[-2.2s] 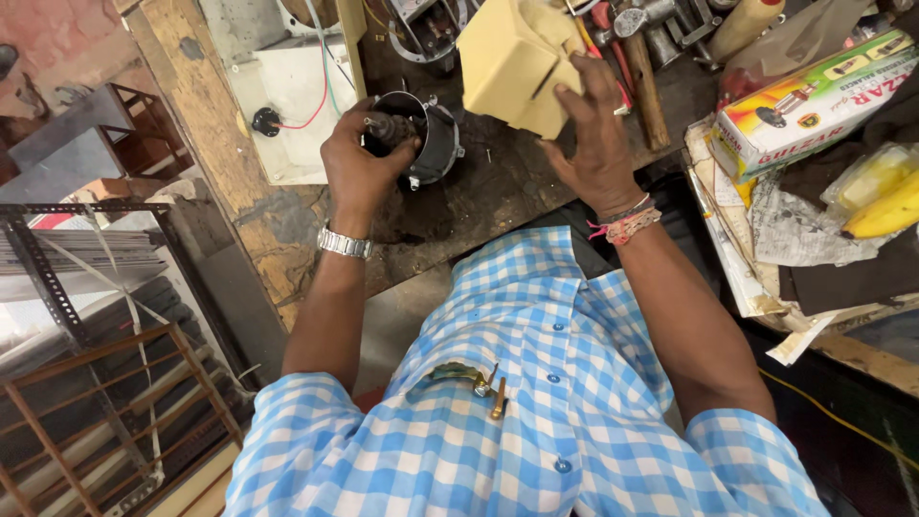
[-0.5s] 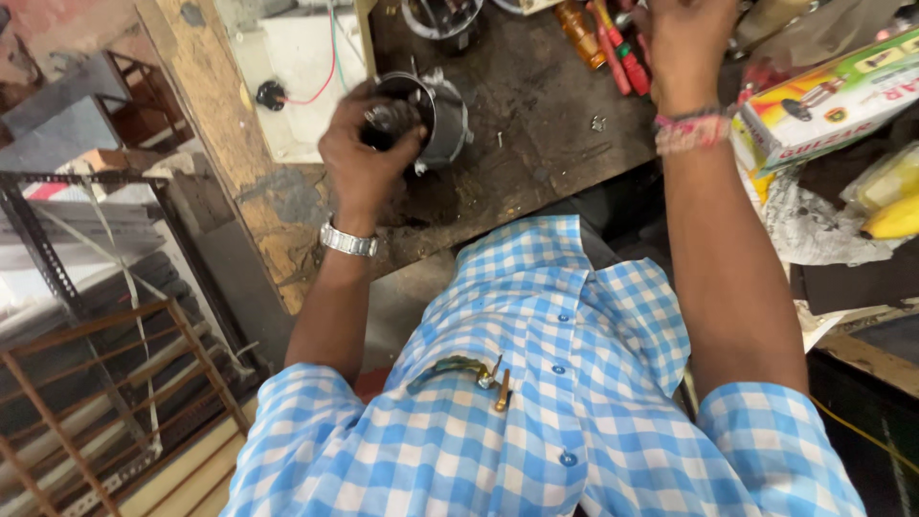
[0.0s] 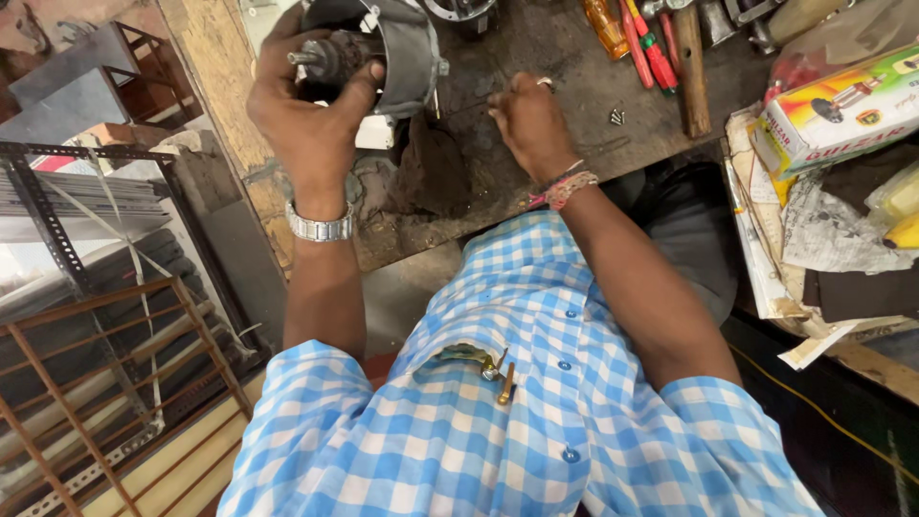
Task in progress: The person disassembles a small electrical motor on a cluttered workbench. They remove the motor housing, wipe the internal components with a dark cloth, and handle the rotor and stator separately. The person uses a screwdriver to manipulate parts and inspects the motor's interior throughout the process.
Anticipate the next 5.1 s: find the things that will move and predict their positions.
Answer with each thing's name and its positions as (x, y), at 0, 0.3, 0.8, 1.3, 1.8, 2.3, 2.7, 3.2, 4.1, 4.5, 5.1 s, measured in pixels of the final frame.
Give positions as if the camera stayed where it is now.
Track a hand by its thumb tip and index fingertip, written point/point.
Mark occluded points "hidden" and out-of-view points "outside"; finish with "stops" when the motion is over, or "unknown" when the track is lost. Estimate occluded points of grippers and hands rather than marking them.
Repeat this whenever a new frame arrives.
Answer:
grey metal electric motor: (370, 57) (394, 53) (397, 51) (400, 52) (409, 56) (417, 53) (419, 53) (428, 67) (437, 69) (438, 77) (450, 81)
left hand: (372, 66)/(327, 32) (392, 64)/(353, 29) (396, 66)/(355, 31) (398, 63)/(361, 30) (406, 64)/(371, 31) (413, 63)/(381, 27) (415, 64)/(382, 28) (423, 74)/(388, 43) (430, 80)/(398, 47) (430, 81)/(397, 41) (441, 85)/(413, 43)
right hand: (492, 112)/(495, 105) (482, 108)/(489, 113) (484, 114)/(489, 111) (496, 118)/(499, 111) (493, 122)/(495, 117) (491, 126)/(497, 124) (504, 126)/(514, 113) (607, 85)/(606, 82) (500, 145)/(504, 134) (620, 90)/(612, 72) (600, 89)/(597, 83)

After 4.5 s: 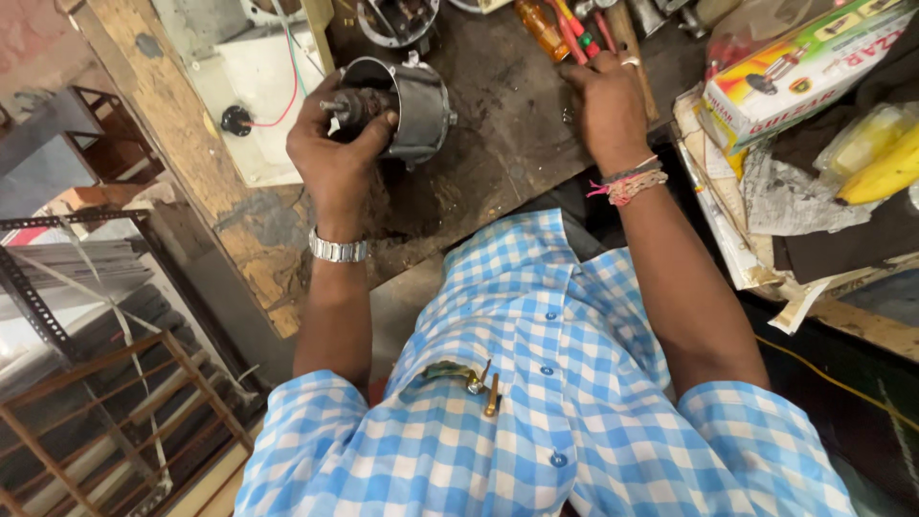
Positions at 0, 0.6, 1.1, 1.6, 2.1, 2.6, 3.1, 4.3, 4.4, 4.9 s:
grey metal electric motor: (395, 109) (408, 110) (414, 111) (441, 93) (484, 90) (479, 100) (477, 99) (477, 113) (483, 88) (487, 68)
dark brown cloth: (406, 201) (406, 201) (406, 201) (406, 201) (406, 201) (406, 201) (406, 201) (391, 180) (393, 182) (402, 183)
left hand: (388, 115)/(350, 82) (400, 116)/(367, 80) (404, 116)/(370, 78) (390, 100)/(411, 91) (422, 89)/(430, 102) (429, 104)/(435, 104) (419, 93)/(425, 99) (436, 234)/(418, 175) (431, 225)/(415, 166) (395, 178)/(395, 147)
right hand: (576, 93)/(565, 77) (556, 94)/(553, 89) (565, 95)/(556, 85) (550, 107)/(565, 55) (520, 138)/(543, 54) (516, 146)/(535, 63) (514, 143)/(537, 63) (502, 132)/(500, 64) (499, 141)/(495, 74) (489, 142)/(488, 97)

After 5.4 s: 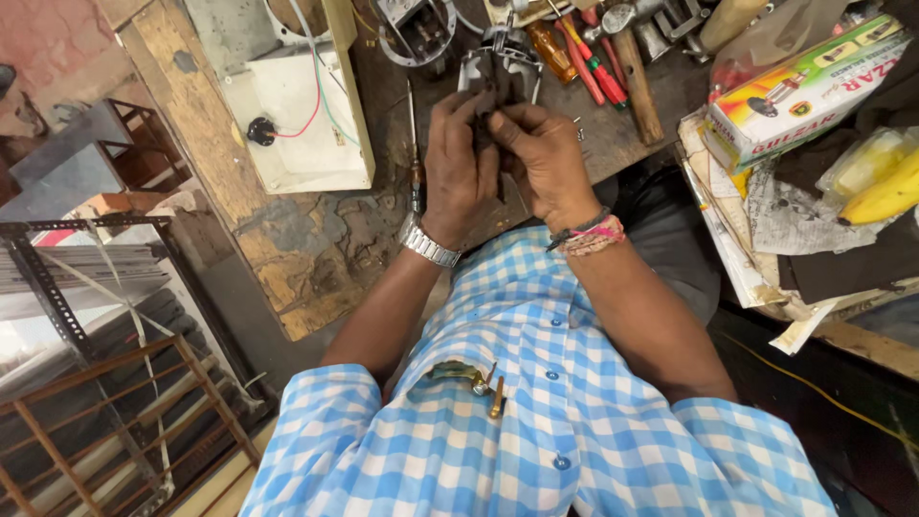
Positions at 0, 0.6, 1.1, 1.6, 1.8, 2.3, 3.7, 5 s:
grey metal electric motor: (500, 75) (500, 75) (500, 75) (500, 75) (500, 75) (491, 85) (496, 127) (486, 122)
dark brown cloth: (488, 129) (490, 88) (492, 83) (513, 118) (527, 167) (650, 90) (572, 103) (543, 31)
left hand: (485, 142)/(479, 94) (463, 61)/(466, 45) (488, 68)/(477, 28) (502, 129)/(506, 130) (512, 152)/(523, 133) (508, 98)/(441, 63) (491, 183)/(455, 108) (490, 178)/(451, 105)
right hand: (499, 120)/(492, 120) (551, 143)/(484, 118) (625, 100)/(502, 80) (526, 147)/(528, 129) (546, 191)/(547, 139) (663, 111)/(686, 64) (578, 118)/(580, 73) (546, 14)/outside

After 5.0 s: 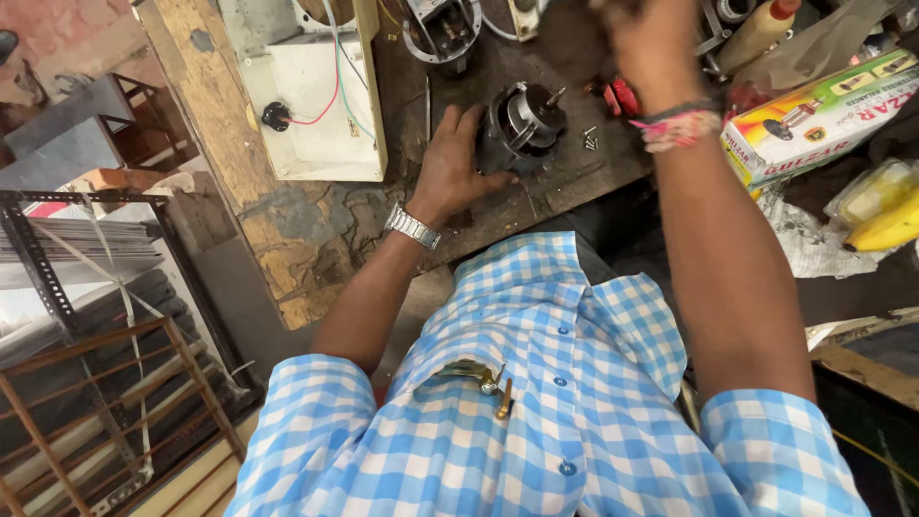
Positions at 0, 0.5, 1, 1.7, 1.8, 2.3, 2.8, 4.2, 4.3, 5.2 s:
grey metal electric motor: (520, 126) (497, 142) (498, 125) (497, 122) (496, 124) (497, 138) (501, 137) (509, 101) stops
dark brown cloth: (577, 40) (497, 89) (565, 64) (593, 52) (569, 55) (507, 89) (528, 67) (436, 111) (432, 123) (483, 151)
left hand: (509, 182)/(476, 106) (492, 171)/(465, 99) (488, 169)/(458, 97) (483, 165)/(458, 94) (484, 165)/(458, 95) (490, 172)/(464, 97) (494, 179)/(473, 99) (449, 172)/(456, 134) (436, 176)/(439, 128) (495, 170)/(469, 71)
right hand: (580, 24)/outside (512, 128)/(530, 73) (548, 100)/(555, 65) (596, 61)/(588, 34) (567, 84)/(565, 60) (534, 116)/(534, 91) (542, 112)/(560, 50) (484, 162)/(477, 111) (485, 160)/(478, 109) (518, 192)/(494, 110)

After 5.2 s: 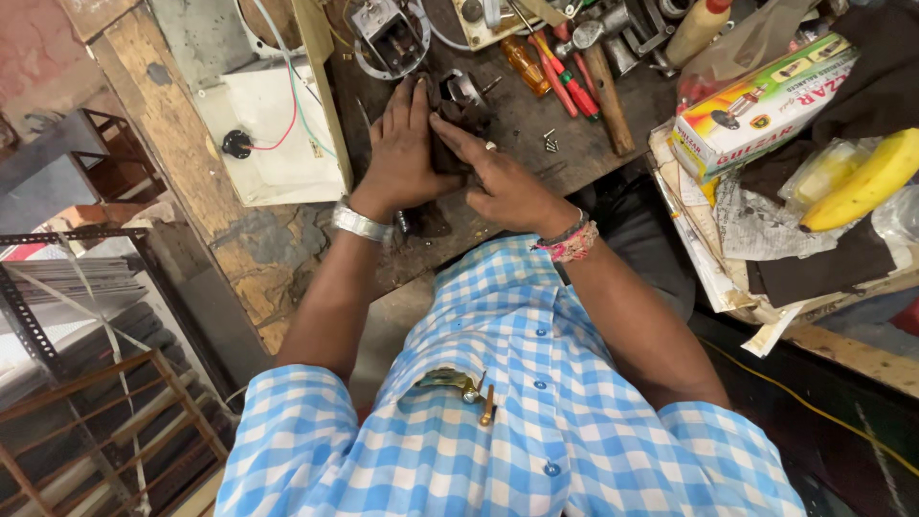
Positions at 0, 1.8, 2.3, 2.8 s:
dark brown cloth: (438, 158) (444, 137) (449, 141) (450, 146)
left hand: (453, 175)/(415, 82) (429, 150)/(421, 92) (429, 153)/(423, 91) (429, 159)/(422, 95)

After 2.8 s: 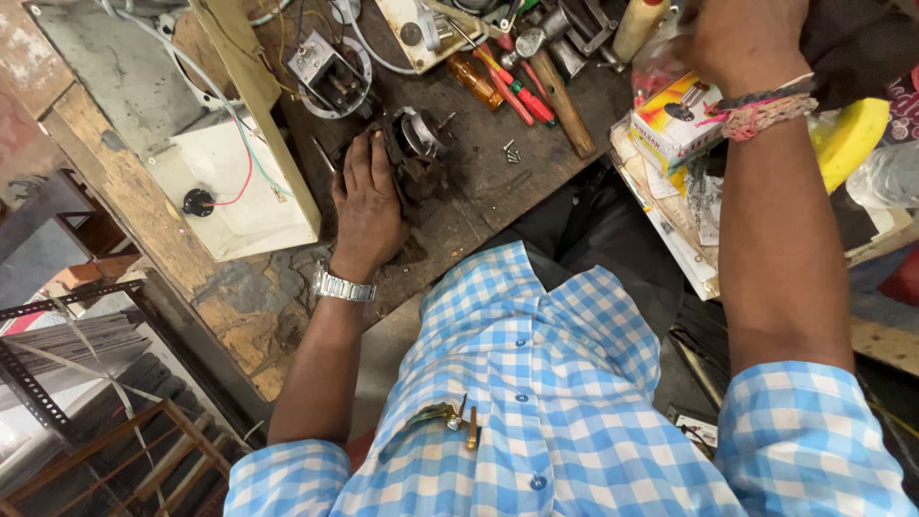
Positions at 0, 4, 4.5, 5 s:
grey metal electric motor: (411, 139) (399, 124) stops
dark brown cloth: (411, 180) (399, 163) stops
left hand: (392, 194)/(373, 134) (389, 178)/(369, 118) (387, 176)/(368, 118) (382, 175)/(362, 115)

